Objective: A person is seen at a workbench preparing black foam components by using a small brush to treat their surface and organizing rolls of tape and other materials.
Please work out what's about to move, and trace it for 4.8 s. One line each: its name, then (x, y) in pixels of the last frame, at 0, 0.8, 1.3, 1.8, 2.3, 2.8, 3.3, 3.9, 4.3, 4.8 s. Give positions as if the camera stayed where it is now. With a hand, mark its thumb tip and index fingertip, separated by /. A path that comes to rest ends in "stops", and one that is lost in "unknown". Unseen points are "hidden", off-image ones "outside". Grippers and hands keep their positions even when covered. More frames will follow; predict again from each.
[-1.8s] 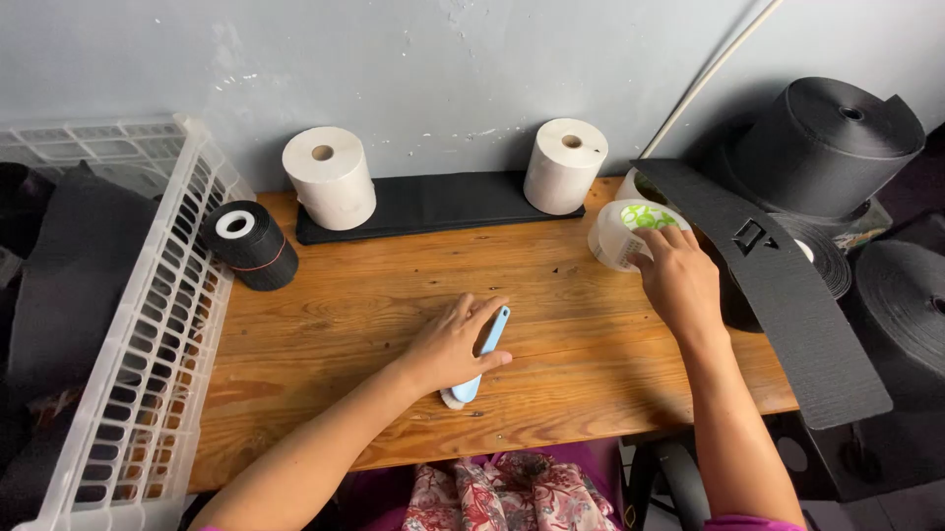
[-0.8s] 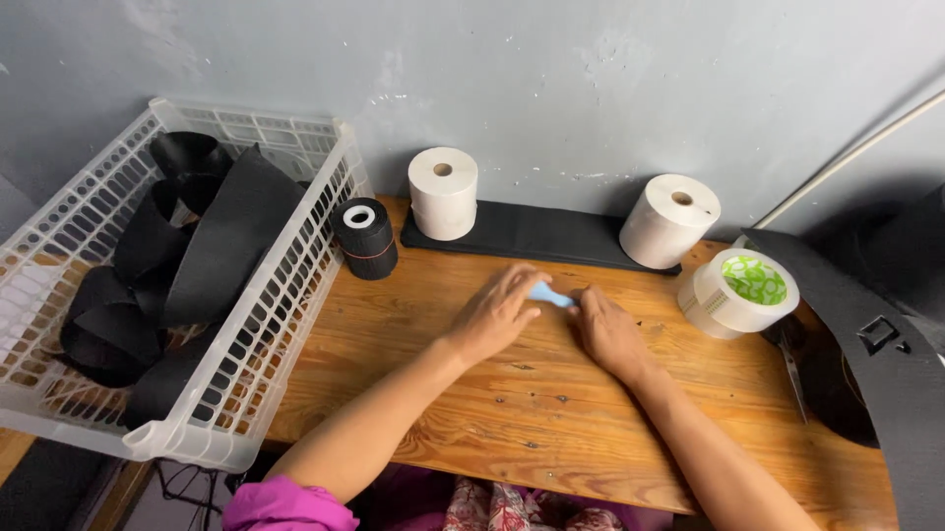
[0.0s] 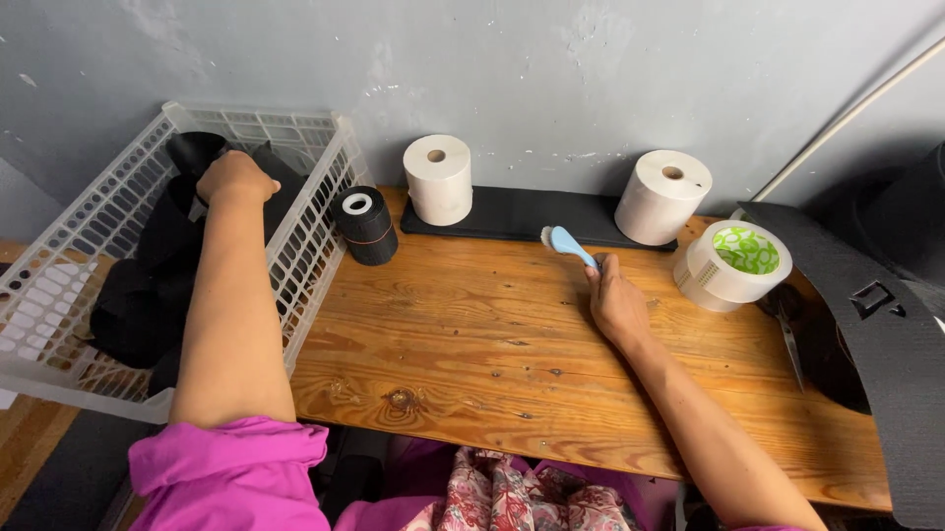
small light blue brush: (570, 246) (649, 227) (715, 211) (766, 205) (592, 258) (600, 251) (603, 253) (614, 250) (621, 246) (611, 247)
black foam strip: (275, 189) (581, 189) (567, 288) (549, 280) (498, 311) (463, 299) (459, 293) stops
left hand: (280, 187)/(245, 180) (562, 181)/(575, 141) (574, 278)/(579, 267) (450, 292)/(440, 273) (487, 312)/(506, 277) (563, 309)/(564, 277) (562, 303)/(557, 270) stops
right hand: (589, 269)/(597, 271) (637, 245)/(638, 253) (654, 241)/(683, 243) (699, 227)/(741, 233) (594, 315)/(611, 295) (622, 263)/(631, 268) (620, 263)/(630, 260) (626, 263)/(630, 256) (632, 259)/(641, 258) (623, 261)/(631, 254)

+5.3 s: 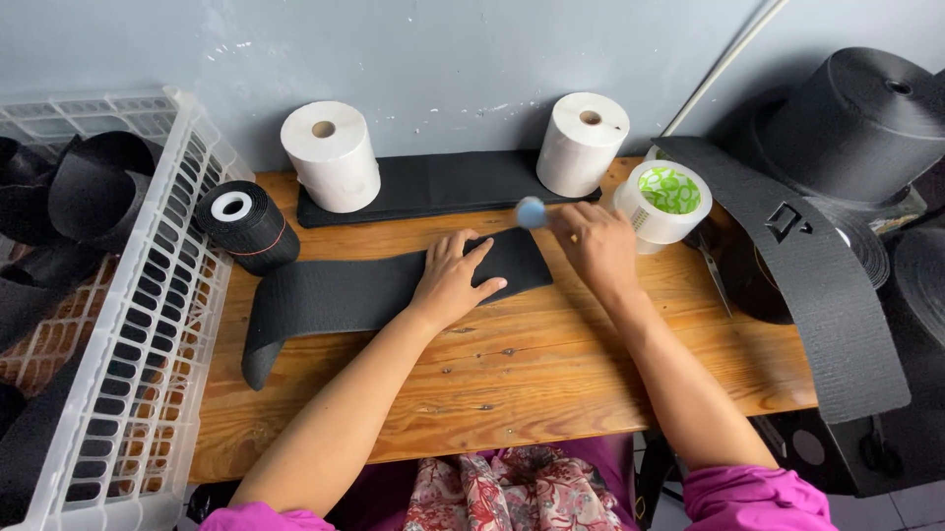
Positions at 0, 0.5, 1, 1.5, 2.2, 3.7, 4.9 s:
small light blue brush: (536, 215) (526, 221) (524, 234) (528, 233) (545, 218) (527, 241) (523, 236)
right hand: (553, 223)/(558, 221) (544, 230)/(548, 224) (541, 236)/(543, 228) (545, 236)/(549, 228) (557, 224)/(563, 217) (551, 225)/(541, 230) (539, 233)/(538, 228)

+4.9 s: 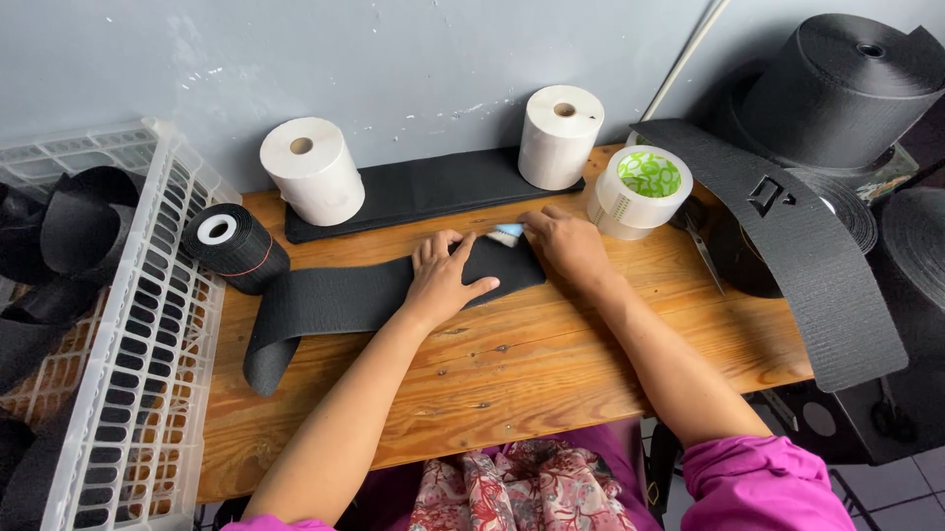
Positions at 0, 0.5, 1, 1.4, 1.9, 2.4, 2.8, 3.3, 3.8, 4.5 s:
small light blue brush: (509, 232) (512, 223) (533, 195) (545, 199) (520, 216) (508, 214) (522, 210) (526, 259) (522, 244) (514, 250)
left hand: (494, 279)/(472, 236) (494, 282)/(472, 234) (498, 283)/(481, 229) (503, 283)/(483, 227) (494, 245)/(486, 235) (511, 239)/(512, 234) (493, 242)/(496, 238) stops
right hand: (525, 227)/(524, 223) (530, 217)/(526, 214) (540, 204)/(549, 202) (534, 223)/(547, 216) (539, 213)/(538, 218) (515, 220)/(524, 213) (529, 218)/(547, 209) (535, 256)/(545, 253) (533, 242)/(537, 239) (522, 248)/(521, 238)

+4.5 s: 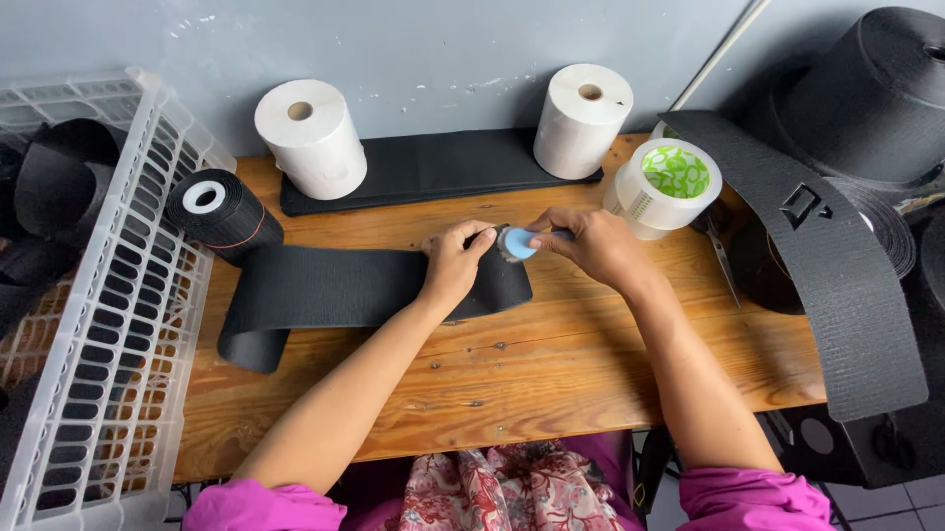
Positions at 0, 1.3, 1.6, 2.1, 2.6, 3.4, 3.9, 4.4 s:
small light blue brush: (521, 242) (509, 215) (504, 224) (535, 189) (495, 224) (506, 229) (496, 256) (500, 297)
black foam strip: (363, 289) (363, 288) (363, 288) (375, 279) (365, 274) stops
left hand: (493, 227)/(499, 226) (493, 226)/(500, 226) (492, 221)/(499, 221) (491, 216)/(483, 197) (468, 198)/(463, 203) stops
right hand: (530, 241)/(530, 230) (518, 221)/(529, 209) (514, 228)/(525, 218) (522, 219)/(540, 185) (508, 234)/(502, 214) (513, 238)/(509, 216) (504, 261)/(496, 246) (505, 300)/(498, 287)

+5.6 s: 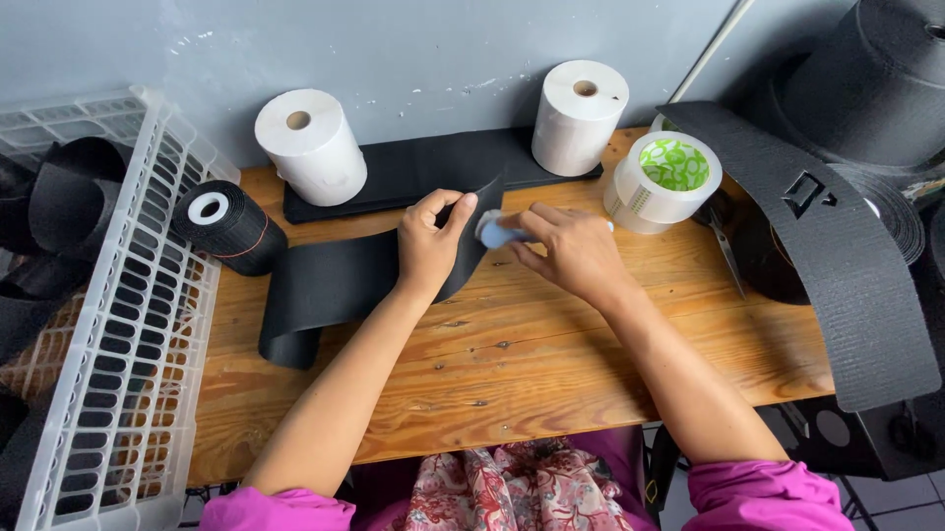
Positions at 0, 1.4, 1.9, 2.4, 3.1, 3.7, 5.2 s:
small light blue brush: (499, 232) (505, 194) (512, 209) (549, 171) (520, 208) (517, 222) (442, 361)
black foam strip: (363, 277) (368, 285) (379, 265) (473, 255) (495, 259) (474, 265) (469, 236)
left hand: (472, 196)/(469, 209) (469, 196)/(473, 206) (500, 214)/(497, 214) (443, 215)/(451, 221) (455, 223)/(457, 230) (392, 253)/(394, 259) (388, 227)/(398, 210)
right hand: (512, 244)/(512, 229) (517, 214)/(521, 192) (520, 222)/(525, 202) (559, 190)/(566, 155) (519, 226)/(528, 201) (538, 232)/(531, 209) (459, 350)/(440, 341)

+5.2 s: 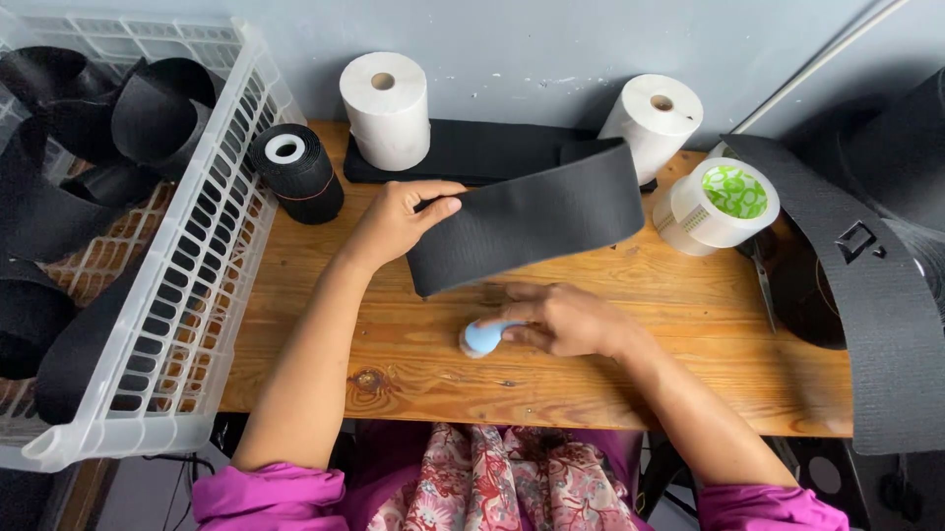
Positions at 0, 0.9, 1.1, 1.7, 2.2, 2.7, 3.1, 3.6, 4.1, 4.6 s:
small light blue brush: (486, 335) (441, 373) (485, 210) (432, 202) (520, 281) (519, 400) (542, 435) (578, 296) (607, 242) (627, 310)
black foam strip: (532, 221) (562, 91) (556, 95) (544, 102) (575, 150) (614, 150) (565, 147) (521, 206) (465, 209) (563, 227)
left hand: (457, 198)/(467, 184) (513, 13)/(513, 7) unknown
right hand: (504, 328)/(487, 316) (488, 355)/(468, 336) (515, 240)/(492, 208) (442, 229)/(426, 201) (546, 301)/(538, 287) (548, 361)/(539, 355) (559, 424)/(537, 369) (588, 314)/(581, 286) (594, 243)/(598, 232) (630, 264)/(629, 265)

